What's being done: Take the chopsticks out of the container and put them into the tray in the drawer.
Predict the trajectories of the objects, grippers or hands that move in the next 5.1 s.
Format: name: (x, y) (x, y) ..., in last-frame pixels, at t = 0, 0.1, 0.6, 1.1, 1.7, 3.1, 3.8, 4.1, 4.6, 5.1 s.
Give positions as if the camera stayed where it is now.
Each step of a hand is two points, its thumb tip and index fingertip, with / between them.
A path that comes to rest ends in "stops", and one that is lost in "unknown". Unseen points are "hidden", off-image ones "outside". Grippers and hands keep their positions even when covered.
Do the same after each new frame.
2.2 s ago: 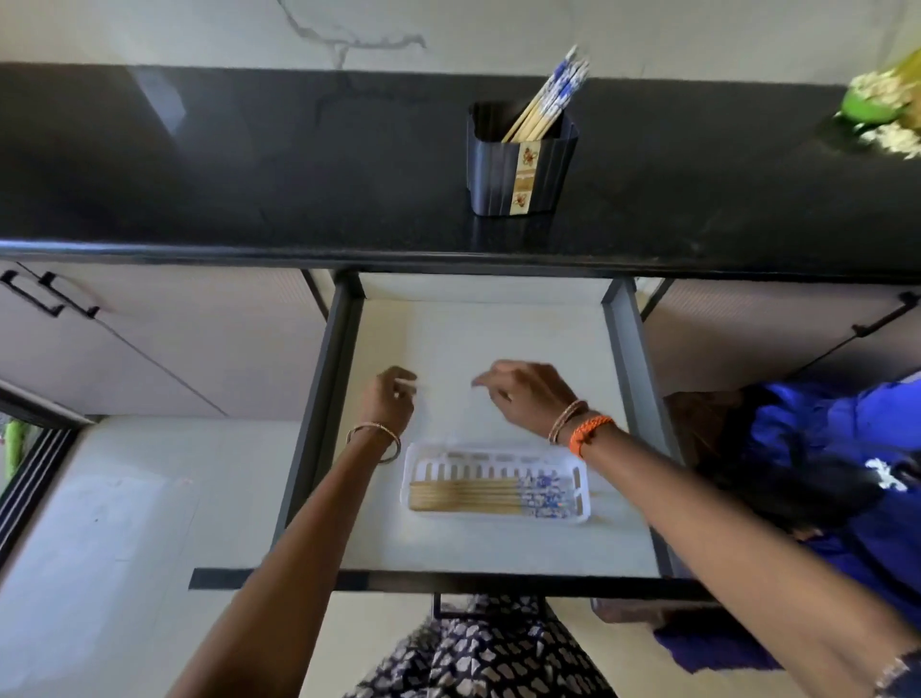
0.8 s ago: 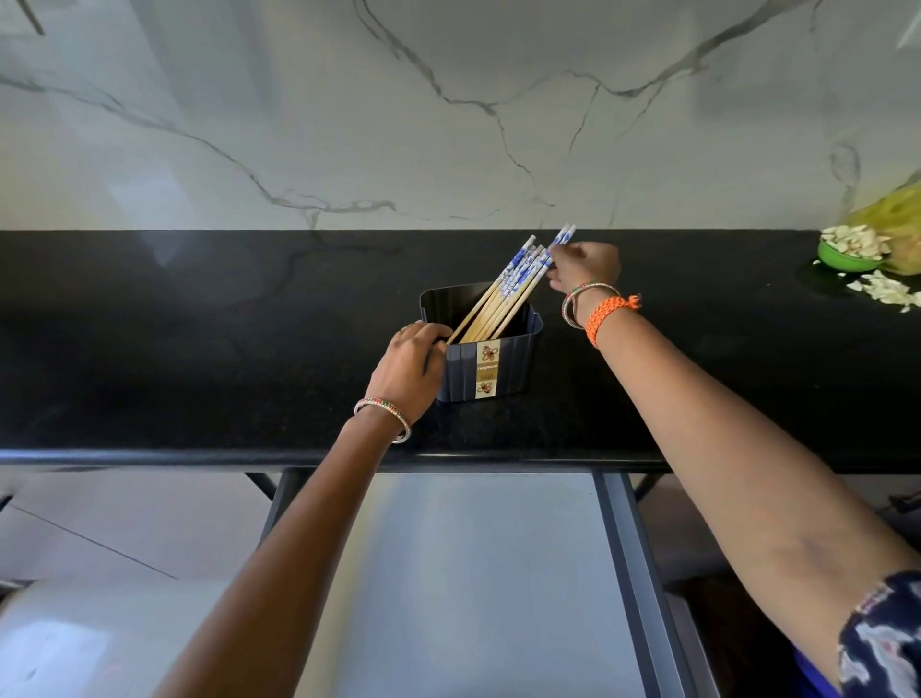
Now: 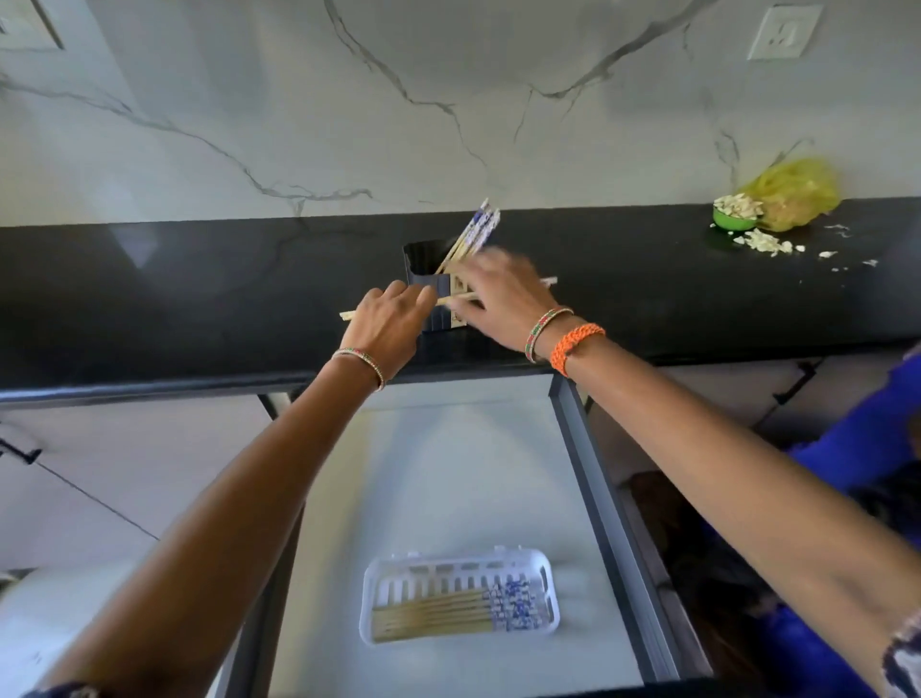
pair of wooden chopsticks with blue-white tops: (449, 299) (444, 338) (479, 558) (467, 579) (463, 576) hidden hidden hidden hidden hidden
pair of wooden chopsticks with blue-white tops: hidden hidden hidden hidden hidden hidden (473, 249) (472, 244) (516, 197) (473, 361)
left hand: (397, 325)/(416, 307) (402, 359)/(420, 347) (335, 573)/(353, 566) (361, 603)/(376, 613) (359, 611)/(380, 611) (412, 335)/(429, 319) (420, 261)/(430, 258) (421, 261)/(431, 258) (485, 234)/(475, 205) (447, 381)/(442, 400)
right hand: (449, 297)/(461, 277) (444, 349)/(454, 364) (486, 558)/(469, 552) (478, 593)/(459, 583) (463, 583)/(447, 574) (496, 353)/(476, 353) (490, 220)/(490, 231) (494, 215)/(492, 221) (564, 164)/(562, 169) (528, 324)/(524, 310)

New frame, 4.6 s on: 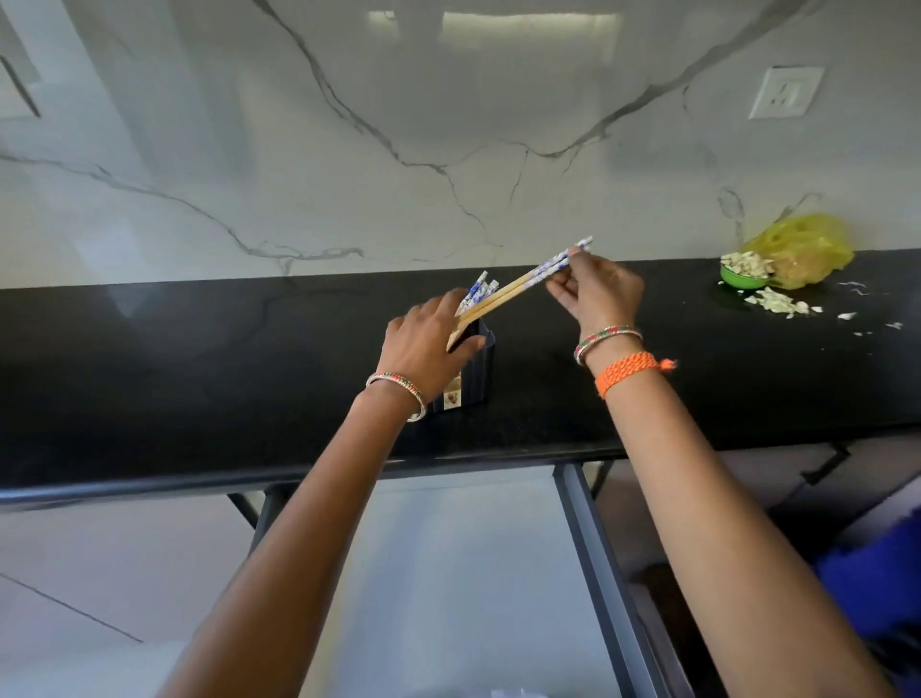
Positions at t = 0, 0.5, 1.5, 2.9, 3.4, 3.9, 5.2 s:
pair of wooden chopsticks with blue-white tops: (511, 291) (463, 489) outside outside hidden hidden hidden
pair of wooden chopsticks with blue-white tops: hidden hidden hidden hidden hidden (462, 327) (486, 658)
left hand: (476, 333)/(465, 298) (430, 519)/(424, 545) outside outside (349, 594)/(363, 562) (399, 348)/(395, 331) (426, 684)/outside
right hand: (566, 255)/(564, 262) (528, 441)/(523, 420) outside outside (473, 542)/(472, 542) (493, 291)/(495, 296) (510, 649)/(501, 599)

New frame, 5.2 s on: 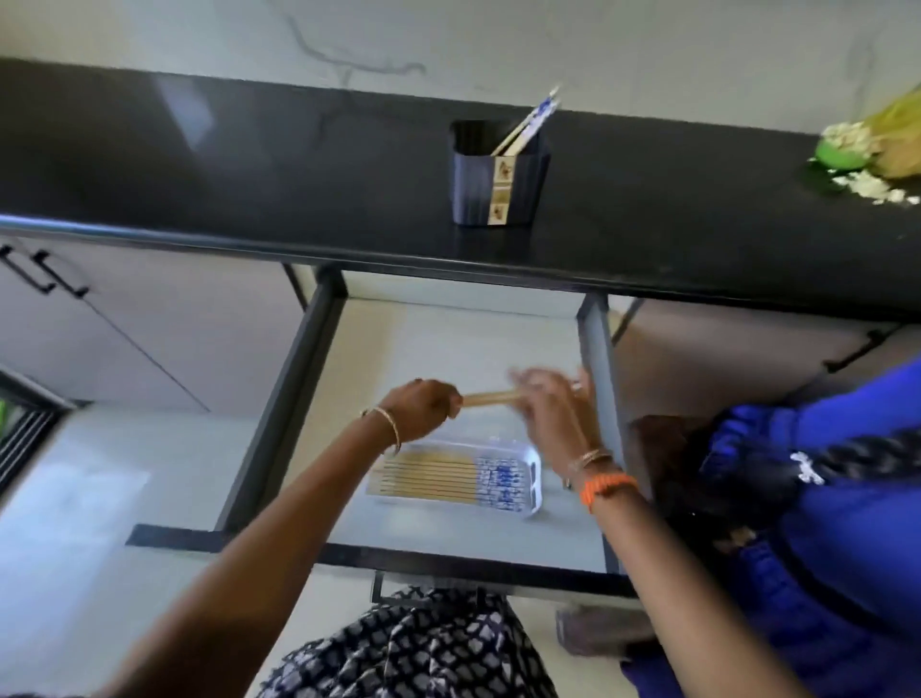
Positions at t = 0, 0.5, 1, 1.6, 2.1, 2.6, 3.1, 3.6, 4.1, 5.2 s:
pair of wooden chopsticks with blue-white tops: (492, 397) (444, 487) (442, 487) hidden hidden hidden hidden hidden hidden hidden
pair of wooden chopsticks with blue-white tops: hidden hidden hidden (518, 111) (515, 133) (552, 88) (484, 234) (440, 462) (434, 465) hidden
left hand: (441, 404)/(454, 419) (363, 478)/(363, 469) (365, 481)/(371, 491) (454, 185)/(452, 145) (478, 146)/(461, 83) (482, 122)/(471, 66) (464, 248)/(451, 269) (358, 463)/(354, 456) (369, 454)/(367, 465) (439, 154)/(447, 155)
right hand: (513, 395)/(513, 362) (473, 482)/(448, 474) (482, 473)/(434, 467) (529, 216)/(505, 213) (535, 104)/(537, 125) (593, 44)/(587, 54) (517, 252)/(549, 182) (463, 472)/(432, 461) (448, 487)/(421, 459) (543, 97)/(555, 86)

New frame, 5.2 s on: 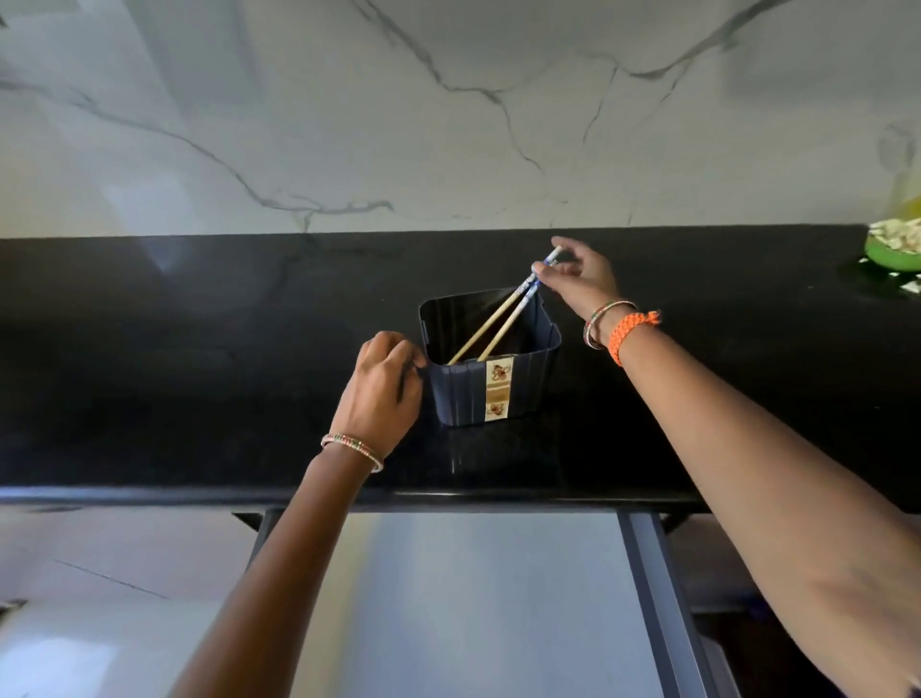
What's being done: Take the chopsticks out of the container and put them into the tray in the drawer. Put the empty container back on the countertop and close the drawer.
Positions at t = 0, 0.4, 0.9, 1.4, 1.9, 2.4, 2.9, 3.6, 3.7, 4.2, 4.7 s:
pair of wooden chopsticks with blue-white tops: (502, 315) (512, 305) (498, 392) outside outside outside hidden hidden hidden hidden hidden
kitchen drawer with black handle: (482, 652) (482, 652) (482, 652) (482, 652) (482, 652) (482, 652) (482, 652) (482, 652) (482, 652) (471, 602) (474, 503)
left hand: (406, 368)/(417, 364) (409, 366)/(405, 314) (494, 438)/(477, 377) outside outside outside outside outside outside outside outside/(441, 694)
right hand: (537, 264)/(550, 244) (563, 252)/(559, 253) (628, 347)/(637, 352) outside outside outside outside outside outside outside outside

